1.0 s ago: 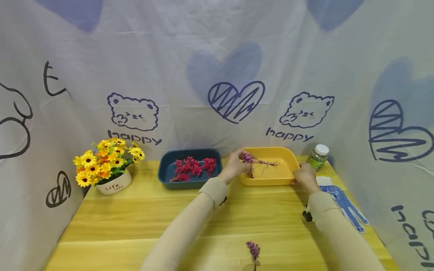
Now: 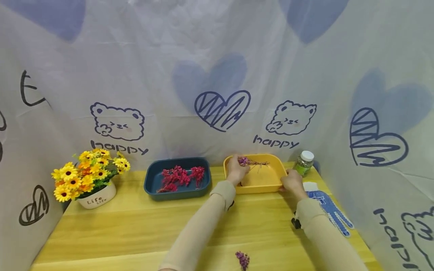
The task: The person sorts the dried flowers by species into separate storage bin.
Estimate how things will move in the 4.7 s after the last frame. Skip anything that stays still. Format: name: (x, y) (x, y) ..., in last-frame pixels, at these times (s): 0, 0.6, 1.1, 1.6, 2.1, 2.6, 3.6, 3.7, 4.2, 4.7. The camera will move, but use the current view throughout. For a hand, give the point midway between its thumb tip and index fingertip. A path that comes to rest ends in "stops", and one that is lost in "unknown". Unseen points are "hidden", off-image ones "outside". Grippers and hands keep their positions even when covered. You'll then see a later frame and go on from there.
purple dried flower sprig: (243, 263) (243, 263) (243, 263) (243, 263) (243, 263) (244, 266) (250, 250) (252, 236) (249, 193) (251, 177)
left hand: (245, 161) (244, 152) (248, 159) (260, 196) (247, 246) (246, 260) (244, 242) (246, 230) (245, 190) (245, 175)

